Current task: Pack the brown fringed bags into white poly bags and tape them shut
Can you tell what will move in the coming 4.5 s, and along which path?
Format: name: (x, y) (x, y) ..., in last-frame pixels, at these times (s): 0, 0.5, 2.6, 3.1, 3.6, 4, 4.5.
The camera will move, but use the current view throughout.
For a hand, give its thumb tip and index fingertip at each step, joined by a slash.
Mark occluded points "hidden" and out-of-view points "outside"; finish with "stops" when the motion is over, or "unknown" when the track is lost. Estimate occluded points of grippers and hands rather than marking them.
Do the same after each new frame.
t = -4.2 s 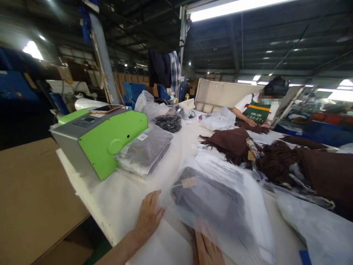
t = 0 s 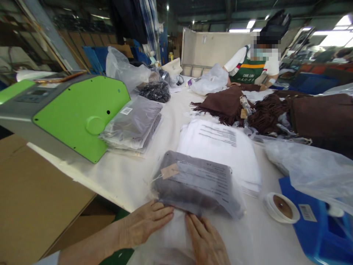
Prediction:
left hand: (158, 227)/(178, 217) (157, 222)/(171, 214) (146, 198)/(144, 202) (148, 184)/(153, 185) (160, 175)/(158, 173) (175, 191)/(190, 194) (206, 190)/(203, 178)
right hand: (192, 232)/(183, 216) (195, 245)/(188, 232) unknown

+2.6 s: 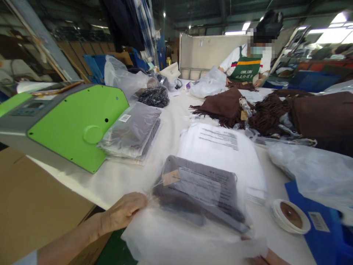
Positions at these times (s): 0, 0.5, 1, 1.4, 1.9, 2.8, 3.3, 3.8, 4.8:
left hand: (145, 211)/(144, 215) (148, 193)/(154, 193) (159, 184)/(158, 182) (176, 201)/(191, 204) (208, 198)/(204, 186) (206, 196)/(214, 184) (206, 196)/(212, 185) (208, 199)/(213, 184) (204, 199)/(208, 182)

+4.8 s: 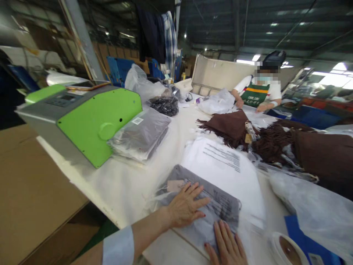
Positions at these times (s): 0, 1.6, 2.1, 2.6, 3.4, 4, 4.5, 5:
white poly bag with brown bag inside: (199, 208) hidden hidden (196, 203) (184, 203) (194, 198) (176, 158) (155, 109)
right hand: (205, 246)/(212, 226) outside outside unknown

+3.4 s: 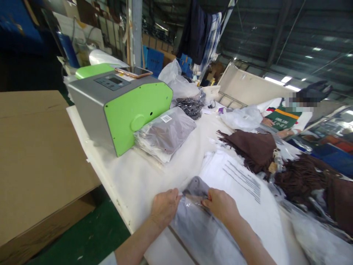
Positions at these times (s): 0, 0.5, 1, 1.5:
white poly bag with brown bag inside: (203, 225) (217, 225) (213, 177) (209, 118)
right hand: (204, 202)/(206, 202) (219, 231)/(219, 215) unknown

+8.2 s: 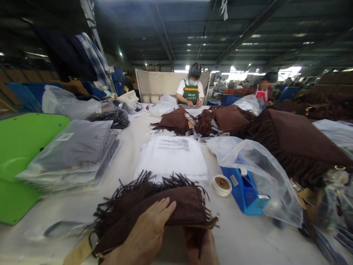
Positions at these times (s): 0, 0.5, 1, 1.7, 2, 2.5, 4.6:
brown fringed bag: (154, 212) (157, 213) (156, 224) (141, 213) (142, 212) (141, 214) (131, 215)
left hand: (155, 219)/(176, 202) (153, 228)/(173, 204) (173, 249)/(183, 230) (75, 256)/(78, 251) outside/(87, 240) outside/(68, 245) (86, 224)/(94, 236)
right hand: (200, 209)/(186, 200) (164, 212)/(168, 199) (188, 205)/(187, 196) (125, 247)/(126, 227) (117, 258)/(117, 244) (118, 264)/(119, 242) unknown

